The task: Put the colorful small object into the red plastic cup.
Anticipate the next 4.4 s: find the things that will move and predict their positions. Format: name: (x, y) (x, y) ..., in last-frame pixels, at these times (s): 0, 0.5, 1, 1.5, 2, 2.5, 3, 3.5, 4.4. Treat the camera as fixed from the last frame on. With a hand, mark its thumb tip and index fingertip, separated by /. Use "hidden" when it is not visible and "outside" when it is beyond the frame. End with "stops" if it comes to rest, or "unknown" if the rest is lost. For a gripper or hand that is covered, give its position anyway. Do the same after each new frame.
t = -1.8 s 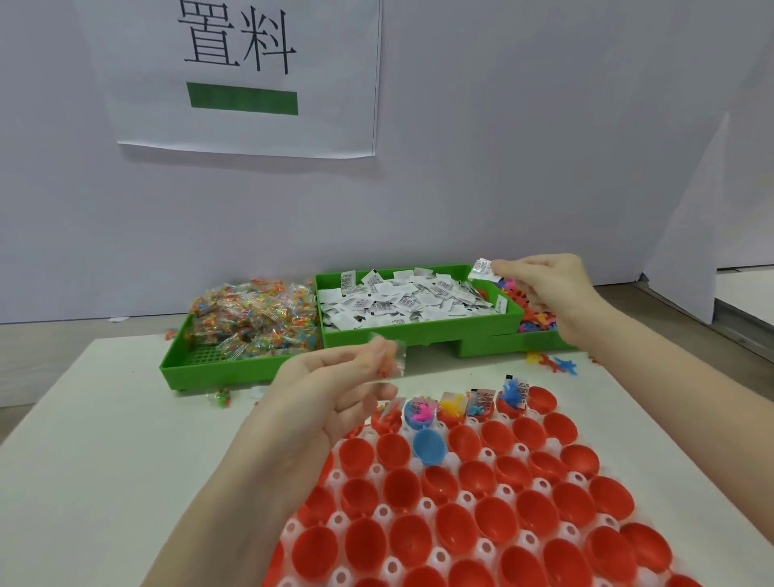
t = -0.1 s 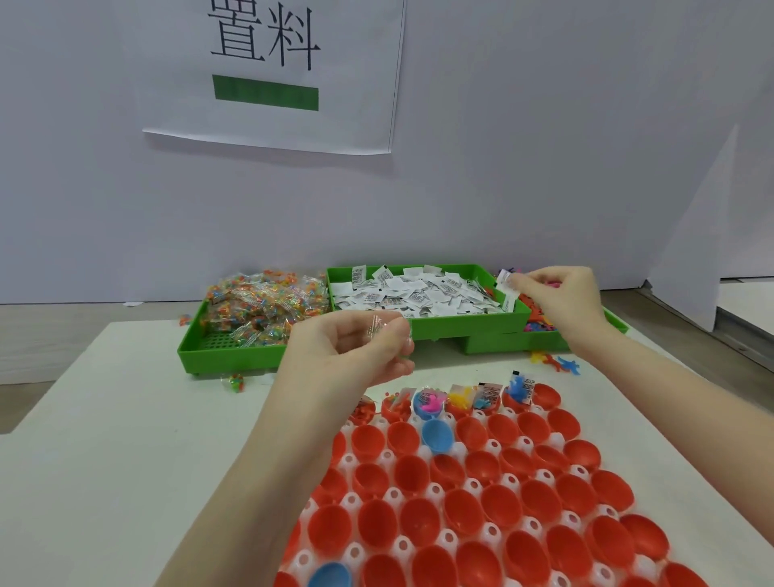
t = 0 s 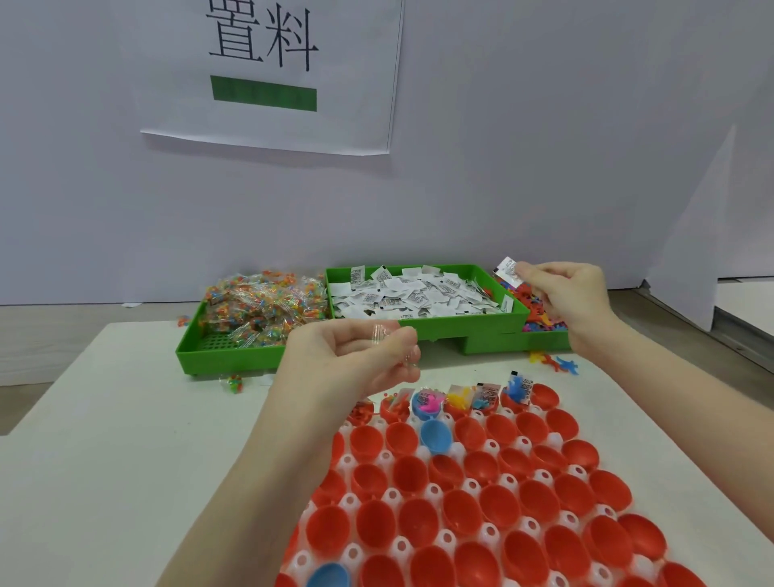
clear packet of colorful beads: (380, 334) (479, 347) hidden hidden hidden hidden hidden hidden hidden
small white printed slip: (508, 272) (502, 293) (485, 357) (478, 350) (489, 350) (518, 364) (545, 348) (536, 389) (539, 382)
pink toy figure: hidden (614, 354) (594, 356) (512, 332) (512, 347) (525, 354) (555, 351) (541, 389) (543, 384)
left hand: (423, 329)/(418, 331) (482, 362)/(505, 355) (486, 354)/(514, 356) (478, 337)/(502, 335) (512, 346)/(527, 330) (546, 349)/(566, 325) (537, 356)/(503, 323) (564, 403)/(527, 368) (561, 405)/(525, 362)
right hand: (512, 263)/(513, 278) (497, 303)/(485, 345) (536, 372)/(486, 344) (546, 310)/(493, 311) (537, 356)/(506, 335) (546, 366)/(525, 332) (544, 340)/(540, 339) (540, 380)/(530, 379) (544, 375)/(532, 374)

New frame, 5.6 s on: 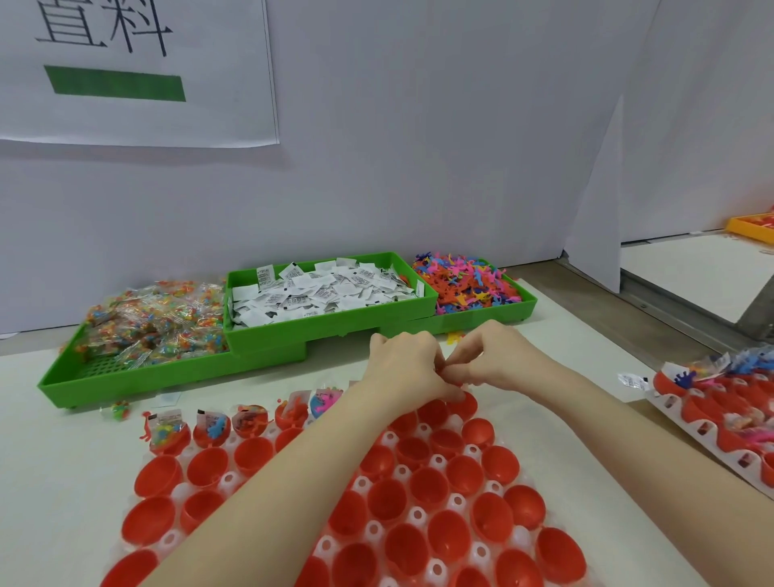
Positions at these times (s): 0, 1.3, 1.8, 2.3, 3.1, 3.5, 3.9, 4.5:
clear packet of colorful beads: hidden hidden hidden hidden (61, 389) (21, 473) (2, 564) (27, 539)
yellow toy figure: hidden hidden hidden (473, 267) hidden hidden hidden (428, 263)
left hand: (472, 383)/(444, 371) (112, 332)/(87, 356) (188, 340)/(155, 325) (148, 347)/(146, 332) (60, 386)/(78, 334) (10, 440)/(34, 426) outside/(2, 514) (3, 508)/(17, 485)
right hand: (436, 372)/(438, 366) (484, 289)/(482, 282) (455, 288)/(459, 290) (482, 267)/(461, 260) (379, 279)/(389, 285) (387, 252)/(389, 260) (374, 260)/(405, 285) (380, 245)/(390, 265)

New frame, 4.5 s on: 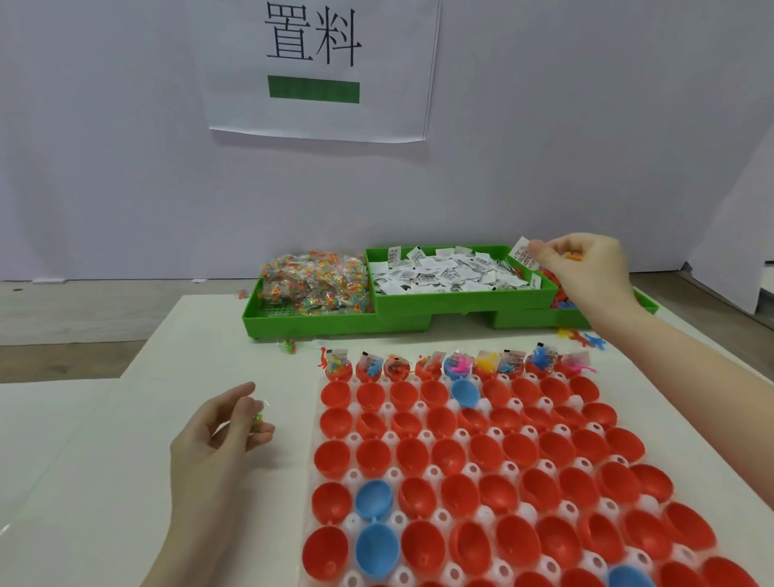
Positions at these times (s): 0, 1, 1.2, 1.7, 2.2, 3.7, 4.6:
small white printed slip: (526, 253) (344, 419) (330, 414) (338, 416) (341, 406) (337, 410) (333, 414)
yellow toy figure: (572, 257) (395, 385) (402, 371) (386, 383) (357, 405) (344, 414) hidden
left hand: (244, 395)/(254, 381) (329, 403)/(357, 386) (324, 396)/(347, 391) (328, 405)/(344, 389) (328, 406)/(346, 376) (337, 423)/(325, 394) (337, 426)/(325, 392)
right hand: (526, 236)/(532, 255) (318, 388)/(344, 389) (391, 327)/(328, 349) (381, 379)/(359, 336) (354, 386)/(346, 373) (329, 393)/(334, 393) (323, 415)/(334, 385)

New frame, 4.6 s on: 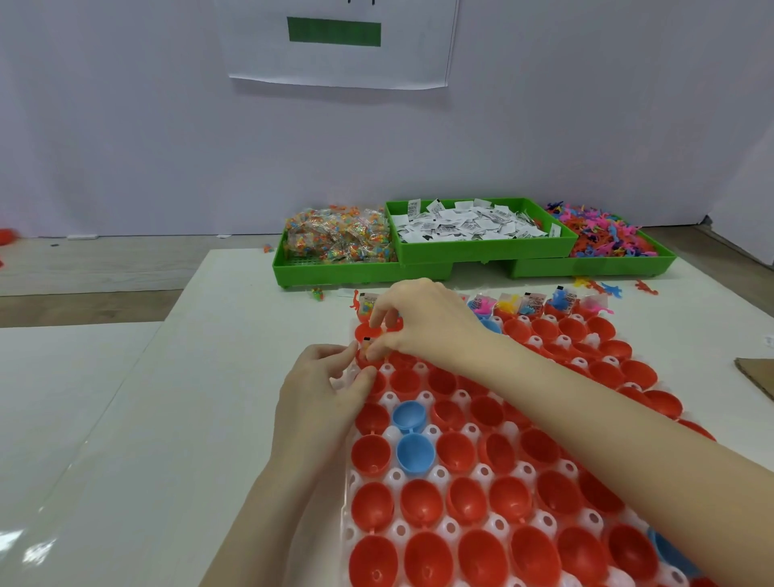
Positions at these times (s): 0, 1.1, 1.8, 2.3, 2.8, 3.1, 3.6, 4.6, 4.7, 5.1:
clear packet of colorful beads: hidden hidden hidden (326, 235) (287, 276) (311, 261) (363, 264) (431, 272) (433, 272) (435, 267)
small white printed slip: hidden hidden hidden hidden hidden hidden (529, 214) (423, 253) (425, 251) (435, 219)
blue toy figure: hidden hidden hidden hidden hidden hidden (551, 197) (478, 223) (474, 214) (451, 223)
left hand: (369, 357)/(356, 329) (311, 245)/(312, 245) (362, 245)/(343, 265) (318, 207)/(323, 226) (265, 236)/(279, 245) (297, 224)/(301, 230) (355, 249)/(369, 247) (433, 258)/(447, 265) (434, 256)/(446, 264) (449, 228)/(452, 222)
right hand: (357, 347)/(365, 321) (627, 247)/(622, 253) (584, 259)/(586, 260) (578, 257)/(570, 251) (602, 234)/(603, 234) (556, 198)/(544, 211) (523, 200)/(526, 203) (463, 222)/(427, 205) (469, 218)/(440, 187) (470, 230)/(447, 221)

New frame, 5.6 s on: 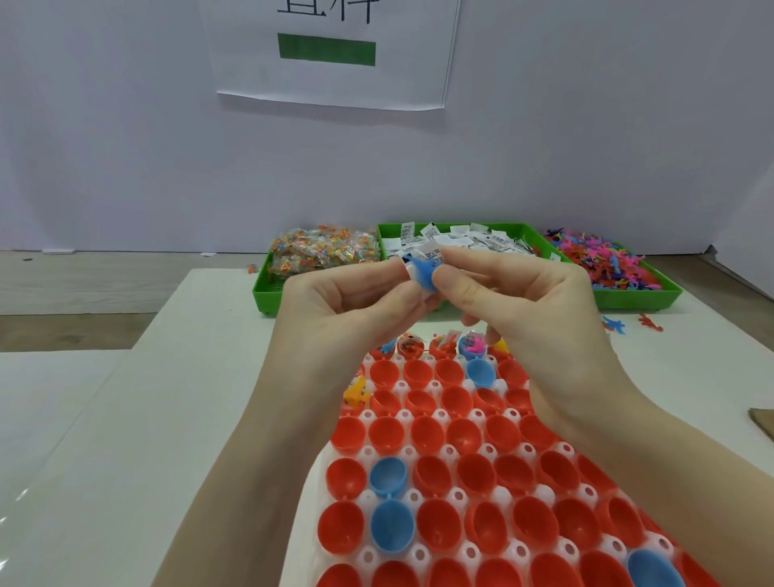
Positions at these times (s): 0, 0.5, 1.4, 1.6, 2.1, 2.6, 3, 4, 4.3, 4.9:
small white printed slip: (422, 264) (441, 283) (401, 342) (404, 370) (392, 393) stops
blue toy figure: (426, 272) (447, 282) (403, 333) (404, 365) (395, 374) hidden hidden (396, 395) stops
left hand: (431, 290)/(443, 256) (416, 287)/(435, 275) (397, 323)/(380, 293) (409, 387)/(395, 342) (401, 407)/(386, 365) (397, 405)/(378, 357) (400, 406)/(373, 353) (339, 260)/(326, 275) (344, 268)/(325, 281) (294, 267)/(275, 254)
right hand: (433, 271)/(432, 246) (440, 282)/(440, 266) (394, 321)/(387, 323) (396, 351)/(389, 356) (386, 380)/(376, 381) (385, 390)/(376, 392) (373, 406)/(360, 378) (594, 284)/(592, 287) (574, 288)/(581, 289) (613, 233)/(616, 228)

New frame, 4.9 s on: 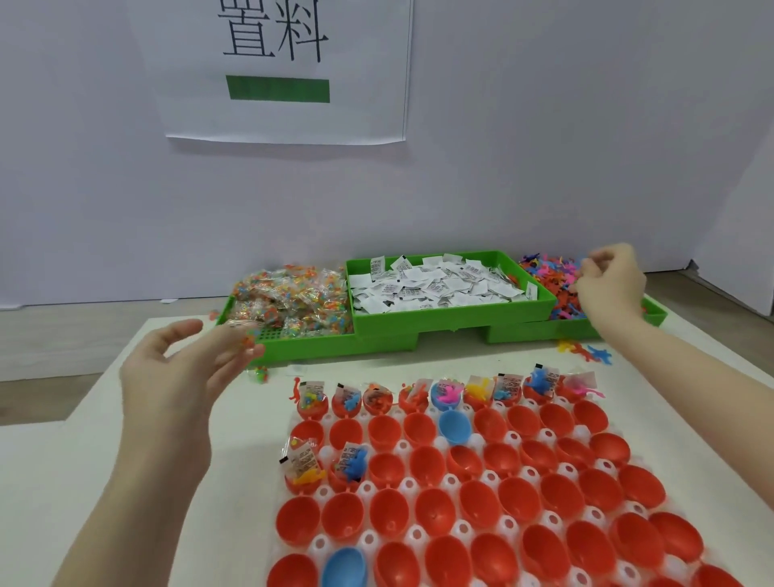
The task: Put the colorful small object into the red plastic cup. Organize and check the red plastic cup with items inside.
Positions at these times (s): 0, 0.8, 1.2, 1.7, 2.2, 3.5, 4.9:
clear packet of colorful beads: (246, 338) (226, 318) (234, 324) (271, 332) (284, 338) (378, 385) (382, 390)
small white printed slip: hidden hidden hidden (470, 269) (466, 272) (383, 355) (383, 381)
left hand: (236, 324)/(210, 313) (223, 320)/(213, 300) (227, 320)/(230, 302) (275, 326)/(283, 311) (289, 326)/(294, 314) (376, 355)/(401, 343) (390, 405)/(388, 341)
right hand: (588, 260)/(591, 254) (446, 265)/(484, 283) (454, 301)/(464, 302) (462, 254)/(479, 270) (455, 269)/(461, 264) (421, 309)/(403, 324) (387, 389)/(388, 393)

